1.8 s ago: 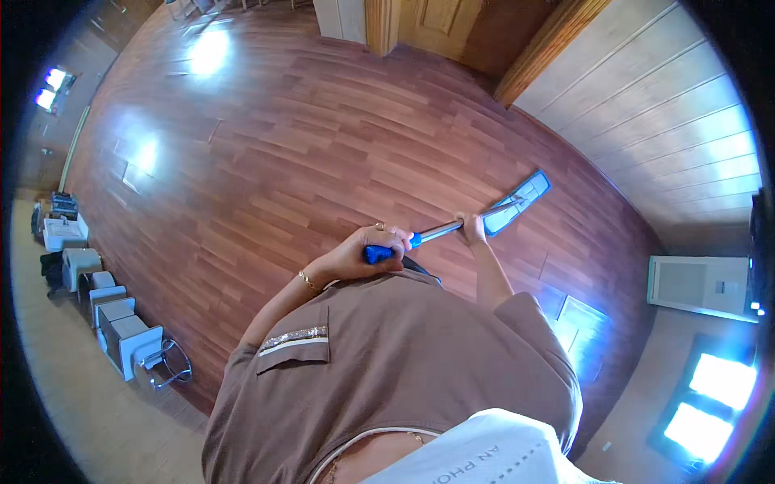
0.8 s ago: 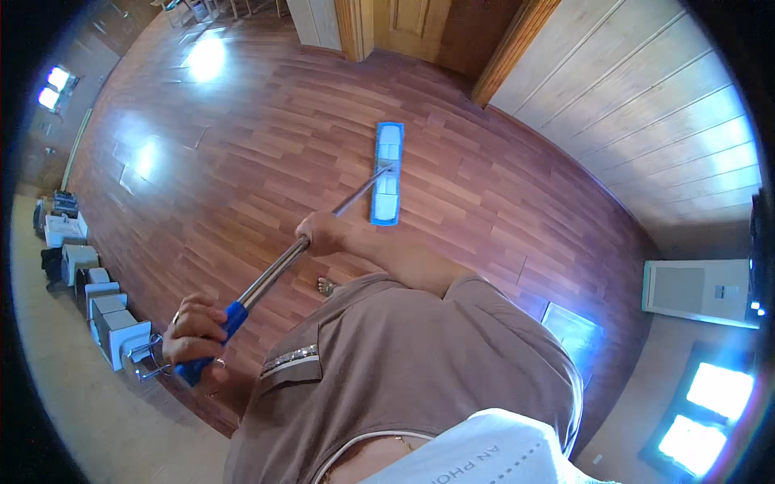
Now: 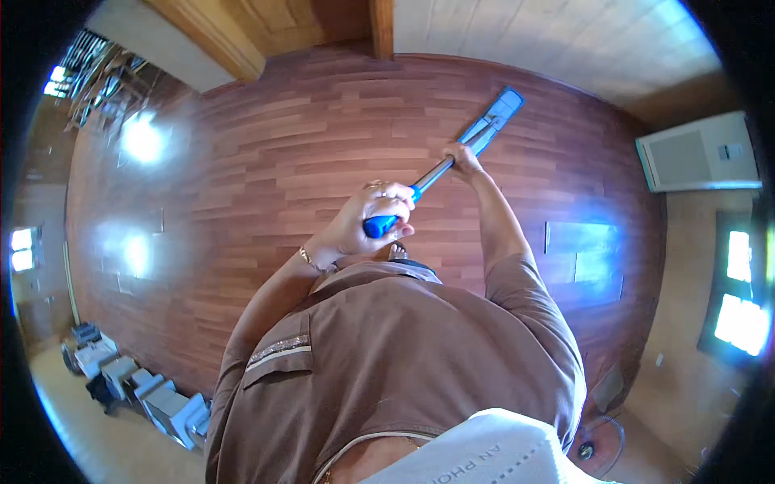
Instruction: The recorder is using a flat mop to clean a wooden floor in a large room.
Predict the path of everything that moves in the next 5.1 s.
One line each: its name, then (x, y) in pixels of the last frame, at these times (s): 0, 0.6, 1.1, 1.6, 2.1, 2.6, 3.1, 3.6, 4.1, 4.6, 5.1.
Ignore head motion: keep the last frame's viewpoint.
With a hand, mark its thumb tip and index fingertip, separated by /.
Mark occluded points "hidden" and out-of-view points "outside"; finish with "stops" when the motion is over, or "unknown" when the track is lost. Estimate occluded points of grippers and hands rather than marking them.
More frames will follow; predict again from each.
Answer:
blue flat mop with metal handle: (442, 168) (453, 211) (367, 230) (428, 252) (463, 286) (413, 235) (273, 221) (236, 283) (292, 292) (419, 320) (495, 391)
left hand: (395, 234)/(389, 225) (385, 245)/(381, 233) (280, 338)/(267, 307) (451, 303)/(457, 281) (481, 289)/(479, 271) (438, 223)/(431, 222) (302, 200)/(291, 202) (254, 260)/(244, 267) (310, 265)/(297, 273) (433, 295)/(420, 287) (487, 366)/(495, 360)
right hand: (424, 155)/(431, 161) (450, 205)/(461, 210) (380, 220)/(388, 217) (454, 438)/(523, 365) (529, 465)/(532, 443) (509, 405)/(513, 379) (303, 306)/(302, 297) (283, 339)/(271, 337) (362, 365)/(356, 353) (456, 442)/(465, 443) outside

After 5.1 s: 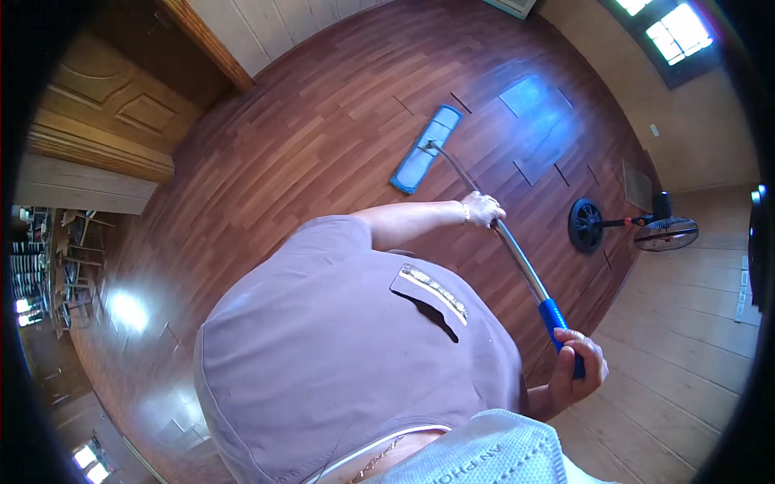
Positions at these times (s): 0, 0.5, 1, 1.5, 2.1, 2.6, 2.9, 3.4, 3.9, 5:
blue flat mop with metal handle: (500, 227) (517, 260) (443, 242) (294, 340) (273, 384) (304, 388) (332, 367) (430, 332) (494, 327) (469, 363)
left hand: (491, 231)/(494, 221) (514, 263)/(513, 252) (443, 230)/(440, 223) (305, 308)/(304, 309) (276, 358)/(277, 356) (304, 362)/(303, 361) (331, 338)/(330, 338) (424, 294)/(424, 294) (487, 295)/(492, 290) (471, 328)/(468, 325)
right hand: (567, 347)/(569, 344) (635, 394)/(633, 378) (635, 313)/(617, 302) (371, 398)/(367, 396) (325, 416)/(322, 414) (370, 412)/(362, 414) (420, 400)/(407, 400) (527, 413)/(527, 411) (537, 433)/(539, 430) (610, 445)/(610, 427)

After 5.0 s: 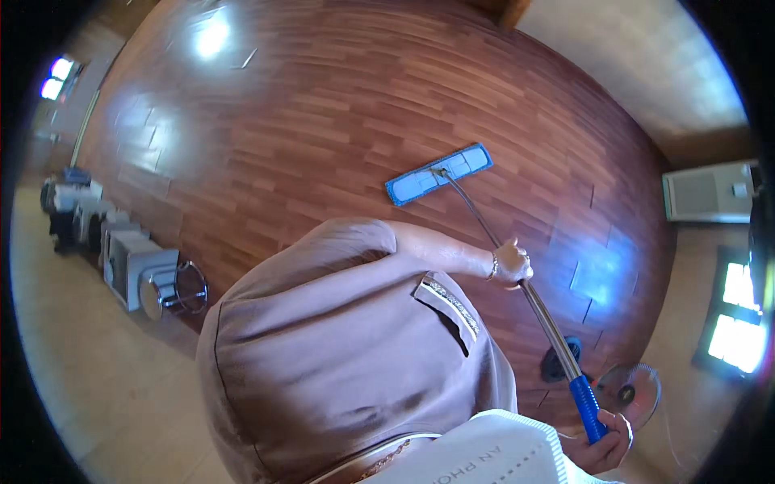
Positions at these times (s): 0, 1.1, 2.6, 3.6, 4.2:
blue flat mop with metal handle: (527, 287) (314, 189) (471, 312) (495, 353) (449, 311)
left hand: (513, 285)/(514, 280) (327, 183)/(323, 178) (465, 295)/(465, 290) (483, 330)/(486, 330) (458, 292)/(456, 289)
right hand: (621, 434)/(624, 417) (367, 241)/(361, 238) (491, 456)/(497, 454) outside outside

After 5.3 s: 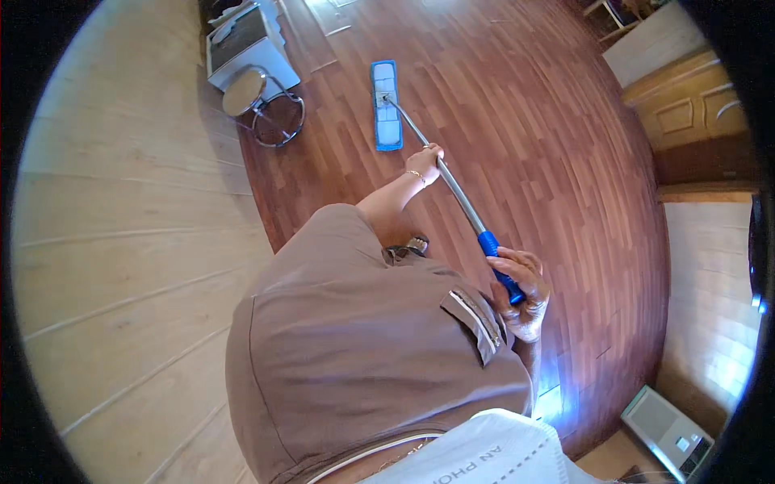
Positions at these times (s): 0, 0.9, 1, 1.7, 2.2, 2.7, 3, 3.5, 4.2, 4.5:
blue flat mop with metal handle: (442, 167) (407, 237) (393, 240) (404, 237) (484, 243) (520, 285) (472, 264) (482, 248) (570, 330) (561, 353)
left hand: (444, 163)/(440, 160) (409, 219)/(400, 221) (395, 219)/(386, 221) (400, 218)/(389, 216) (482, 221)/(472, 215) (483, 251)/(496, 222) (452, 428)/(467, 415) (401, 389)/(383, 376) (571, 361)/(591, 350) (568, 377)/(594, 373)
right hand: (495, 280)/(498, 266) (546, 335)/(526, 312) (523, 333)/(501, 315) (515, 332)/(500, 331) (522, 396)/(514, 388) (485, 320)/(492, 298) (435, 236)/(440, 223) (450, 225)/(455, 220) (554, 303)/(552, 314) (548, 330)/(546, 338)

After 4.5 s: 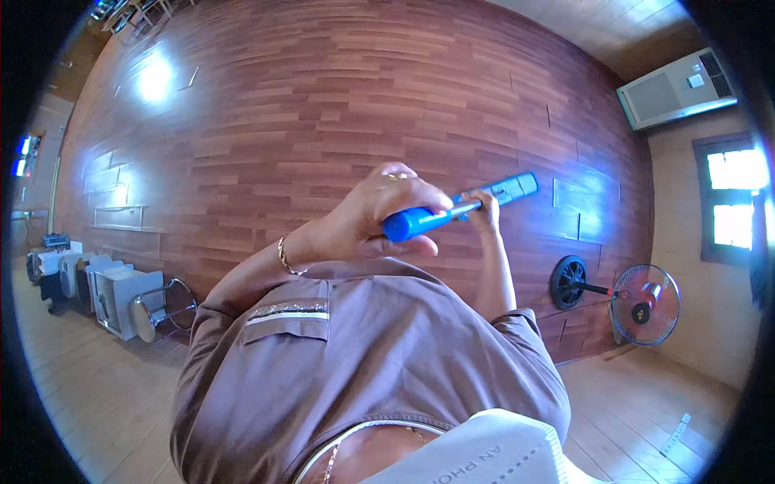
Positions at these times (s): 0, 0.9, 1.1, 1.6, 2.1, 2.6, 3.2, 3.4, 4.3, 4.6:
blue flat mop with metal handle: (466, 208) (404, 192) (354, 185) (230, 221) (198, 234) (218, 193) (270, 151) (290, 134) (414, 142) (412, 145)
left hand: (429, 252)/(444, 214) (377, 274)/(367, 258) (334, 274)/(314, 263) (233, 290)/(214, 301) (198, 275)/(186, 284) (218, 238)/(208, 238) (239, 197)/(232, 196) (239, 176)/(233, 173) (334, 141)/(337, 132) (332, 157)/(338, 143)
right hand: (462, 196)/(470, 202) (408, 184)/(424, 187) (363, 176)/(378, 176) (266, 225)/(259, 211) (220, 232)/(224, 222) (235, 195)/(237, 182) (288, 148)/(291, 146) (314, 135)/(315, 134) (415, 155)/(424, 157) (413, 156)/(425, 158)

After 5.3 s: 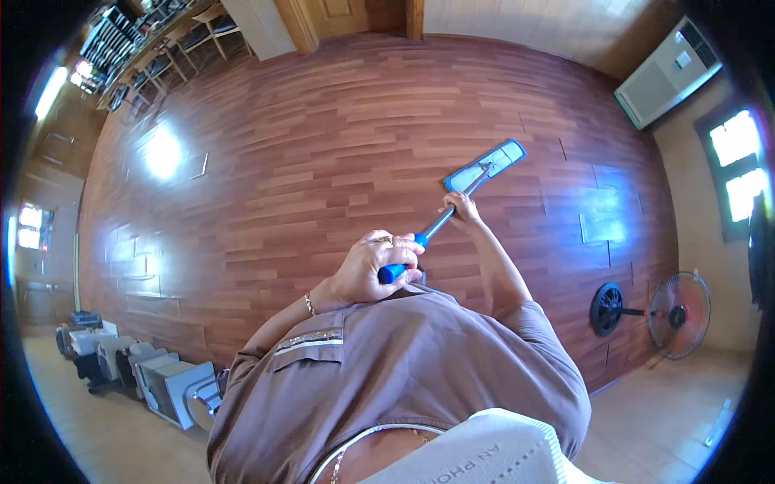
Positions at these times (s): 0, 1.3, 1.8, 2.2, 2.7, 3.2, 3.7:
blue flat mop with metal handle: (447, 214) (443, 201) (416, 187) (355, 195) (301, 249) (295, 311) (309, 283)
left hand: (412, 276)/(409, 266) (457, 209)/(452, 207) (438, 190)/(425, 190) (374, 190)/(366, 195) (312, 238)/(310, 247) (301, 299)/(302, 307) (319, 271)/(319, 278)
right hand: (437, 209)/(448, 207) (517, 279)/(521, 266) (469, 245)/(480, 238) (420, 234)/(421, 222) (362, 249)/(354, 242) (339, 288)/(338, 283) (370, 259)/(375, 251)

